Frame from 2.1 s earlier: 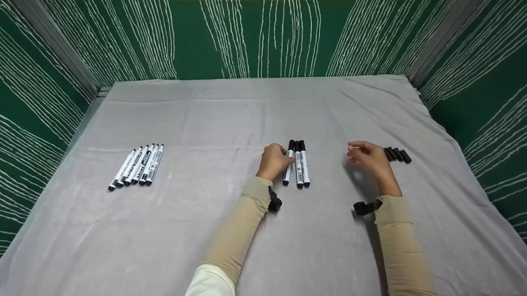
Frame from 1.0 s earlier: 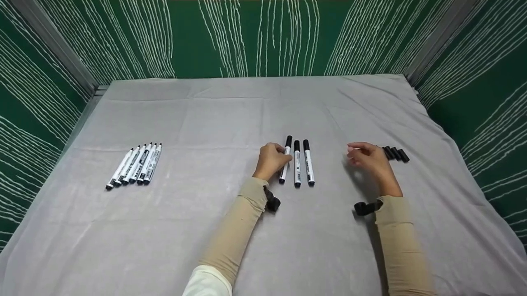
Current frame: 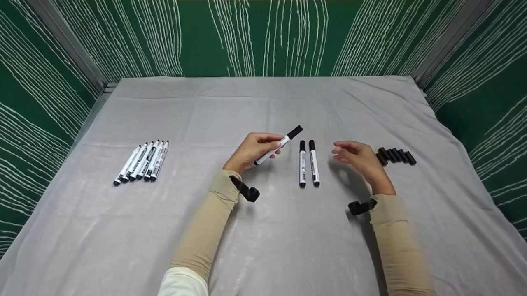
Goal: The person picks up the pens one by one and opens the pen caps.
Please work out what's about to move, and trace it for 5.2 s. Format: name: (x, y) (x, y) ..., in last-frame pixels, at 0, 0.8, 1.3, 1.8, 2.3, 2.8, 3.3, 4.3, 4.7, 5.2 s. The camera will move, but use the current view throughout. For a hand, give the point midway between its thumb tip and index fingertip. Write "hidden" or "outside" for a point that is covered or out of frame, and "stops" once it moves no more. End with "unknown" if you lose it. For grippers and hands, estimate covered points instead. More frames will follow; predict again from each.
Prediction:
white marker pen: (273, 151) (267, 147) (264, 150) (263, 150) (260, 150) (255, 149) (247, 146) (190, 138) (179, 141) (167, 145)
black marker cap: (295, 132) (290, 143) (290, 148) (288, 151) (287, 151) (291, 150) (298, 147) (321, 142) (328, 141) (332, 140)
left hand: (293, 141) (286, 145) (287, 148) (283, 149) (283, 150) (279, 149) (269, 144) (211, 132) (194, 137) (181, 145)
right hand: (346, 145) (308, 142) (298, 149) (295, 152) (295, 153) (299, 151) (307, 149) (331, 142) (337, 140) (342, 141)

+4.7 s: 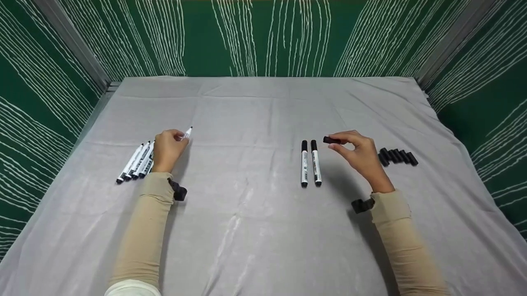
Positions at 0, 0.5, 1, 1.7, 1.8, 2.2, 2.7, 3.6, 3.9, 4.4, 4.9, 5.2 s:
white marker pen: (185, 136) (173, 142) (172, 144) (174, 156) stops
black marker cap: (330, 141) (334, 140) (338, 140) (360, 137) (365, 137) (375, 147) (379, 154) (377, 161) stops
left hand: (197, 135) (183, 144) (182, 148) (181, 145) (183, 144) (190, 141) (196, 142) (213, 142) (233, 141) (274, 143) (308, 151) (314, 155)
right hand: (340, 140) (344, 141) (348, 141) (371, 138) (375, 138) (385, 147) (390, 155) (390, 151) (387, 145) (380, 138) (370, 139) (368, 139)

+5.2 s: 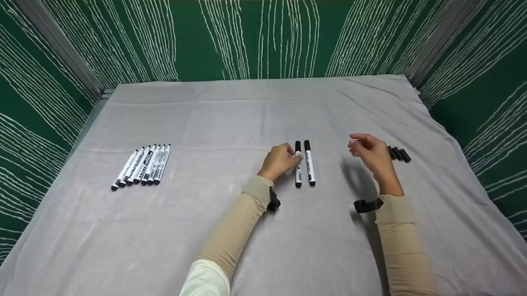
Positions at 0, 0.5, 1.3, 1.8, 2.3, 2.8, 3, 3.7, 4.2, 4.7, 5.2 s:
white marker pen: (298, 166) (299, 166) (285, 148) (270, 143) (268, 146) (268, 147) (269, 151) (271, 152) (267, 150) (250, 144) (219, 135)
black marker cap: (297, 146) (298, 146) (293, 125) (283, 127) (288, 136) (288, 146) (286, 150) (286, 153) (289, 152) (299, 147) (318, 141)
left hand: (307, 156) (308, 161) (297, 142) (282, 142) (284, 144) (285, 146) (284, 149) (282, 151) (278, 150) (261, 142) (229, 134)
right hand: (359, 137) (354, 138) (333, 134) (313, 128) (302, 131) (294, 147) (292, 151) (291, 154) (294, 153) (306, 149) (325, 142)

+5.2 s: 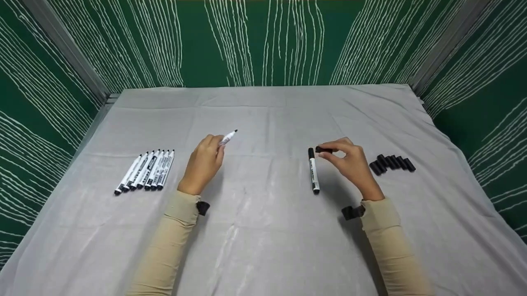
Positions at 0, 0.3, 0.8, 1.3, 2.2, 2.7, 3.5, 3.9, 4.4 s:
white marker pen: (224, 141) (202, 145) (183, 151) (176, 155) (177, 156) hidden hidden (172, 170) (172, 170)
black marker cap: (323, 150) (333, 148) (346, 150) (358, 153) (369, 158) (368, 165) (370, 171) stops
left hand: (234, 141) (213, 143) (195, 150) (185, 156) (187, 156) (197, 154) (215, 153) (244, 148) (289, 151)
right hand: (330, 150) (342, 147) (355, 149) (367, 151) (378, 158) (378, 164) (381, 163) (380, 154) (377, 146)

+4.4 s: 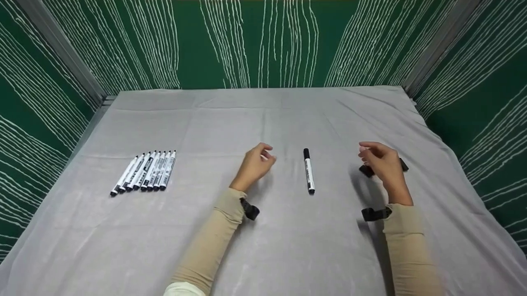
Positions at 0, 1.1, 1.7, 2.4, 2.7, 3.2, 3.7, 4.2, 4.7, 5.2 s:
white marker pen: (309, 173) (310, 172) (306, 173) (303, 167) (302, 161) (292, 152) (274, 157) (264, 160) stops
black marker cap: (306, 154) (306, 154) (309, 154) (310, 146) (315, 144) (311, 141) (296, 154) (285, 160) stops
left hand: (284, 151) (320, 167) (318, 168) (315, 159) (315, 156) (307, 151) (290, 157) (276, 160) stops
right hand: (371, 146) (358, 144) (356, 146) (350, 149) (344, 148) (331, 144) (308, 151) (288, 160) stops

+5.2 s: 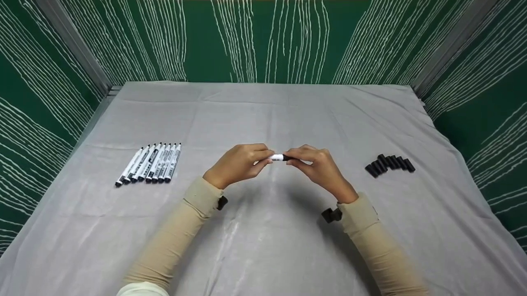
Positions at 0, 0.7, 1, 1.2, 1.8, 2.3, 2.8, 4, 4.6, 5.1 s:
white marker pen: (273, 157) (272, 156) (267, 154) (260, 152) (228, 142) (202, 142) (185, 150) (186, 153) stops
black marker cap: (290, 158) (292, 156) (297, 153) (300, 151) (310, 150) (317, 151) (318, 152) (321, 154) (326, 152) (343, 150)
left hand: (284, 159) (282, 157) (275, 154) (269, 152) (241, 142) (213, 141) (196, 149) (190, 157) (194, 145) (212, 139)
right hand: (296, 158) (299, 157) (305, 153) (309, 152) (318, 151) (324, 151) (326, 153) (330, 155) (334, 152) (352, 149)

